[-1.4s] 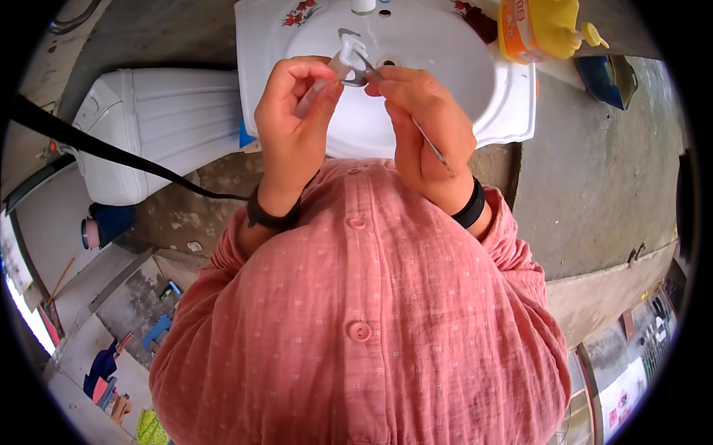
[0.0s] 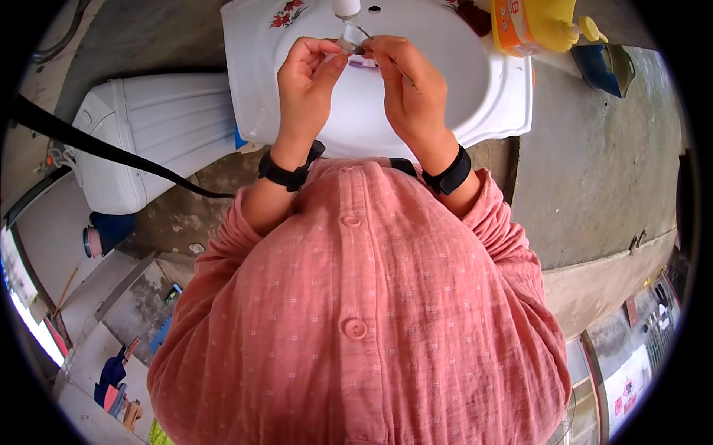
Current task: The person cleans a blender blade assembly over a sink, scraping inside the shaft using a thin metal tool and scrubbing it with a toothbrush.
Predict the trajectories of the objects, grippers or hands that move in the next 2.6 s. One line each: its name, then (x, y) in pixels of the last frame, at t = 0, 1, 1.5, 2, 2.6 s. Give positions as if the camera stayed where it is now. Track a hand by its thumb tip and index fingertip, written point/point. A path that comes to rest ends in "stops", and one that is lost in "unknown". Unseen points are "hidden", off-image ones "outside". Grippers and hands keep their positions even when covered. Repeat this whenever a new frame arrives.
thin metal tool: (391, 61) (411, 63) (394, 88) (389, 84) (462, 47)
left hand: (342, 58)/(337, 50) (340, 60)/(333, 49) (333, 57)/(330, 45) (335, 54)/(331, 45) (356, 21)/(361, 29)
right hand: (381, 53)/(375, 46) (414, 59)/(405, 60) (373, 79)/(378, 69) (368, 78)/(369, 69) (457, 36)/(450, 45)

